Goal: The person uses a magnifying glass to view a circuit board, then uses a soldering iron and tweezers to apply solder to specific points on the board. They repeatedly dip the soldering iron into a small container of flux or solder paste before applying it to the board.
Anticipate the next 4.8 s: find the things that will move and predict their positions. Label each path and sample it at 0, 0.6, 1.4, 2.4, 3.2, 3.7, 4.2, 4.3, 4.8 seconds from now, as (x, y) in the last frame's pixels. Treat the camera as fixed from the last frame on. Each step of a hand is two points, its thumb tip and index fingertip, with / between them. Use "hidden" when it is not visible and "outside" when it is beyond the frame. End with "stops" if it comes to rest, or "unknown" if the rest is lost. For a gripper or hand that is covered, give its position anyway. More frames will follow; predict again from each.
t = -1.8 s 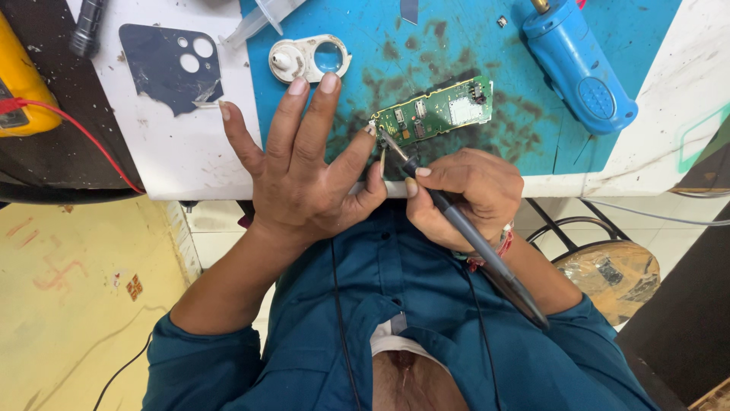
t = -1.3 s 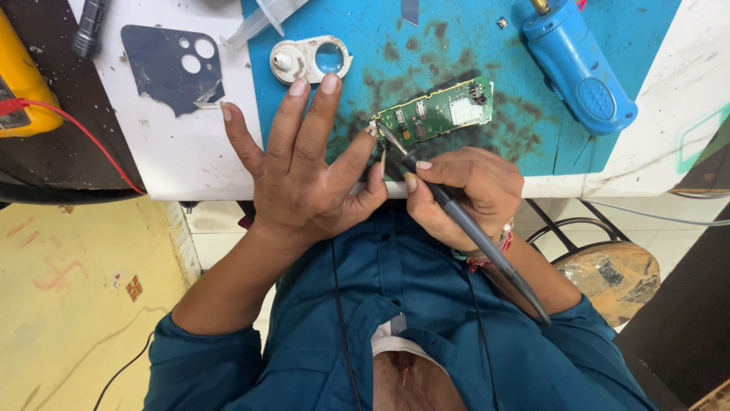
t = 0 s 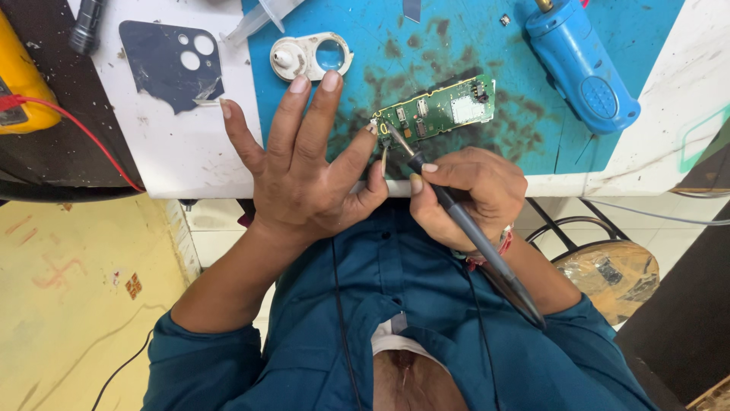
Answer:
dark grey soldering iron: (464, 223) (446, 227) (519, 203) (540, 216) (472, 224) (472, 215) (503, 219) (511, 213) (485, 176)
small round tin of solder flux: hidden hidden hidden outside hidden hidden (287, 2) (374, 52) (402, 51)
right hand: (416, 176)/(431, 168) (406, 183)/(416, 174) (494, 176)/(506, 163) (508, 189)/(517, 170) (423, 179)/(436, 168) (438, 177)/(450, 165) (471, 181)/(490, 168) (476, 171)/(496, 163) (433, 106)/(452, 94)

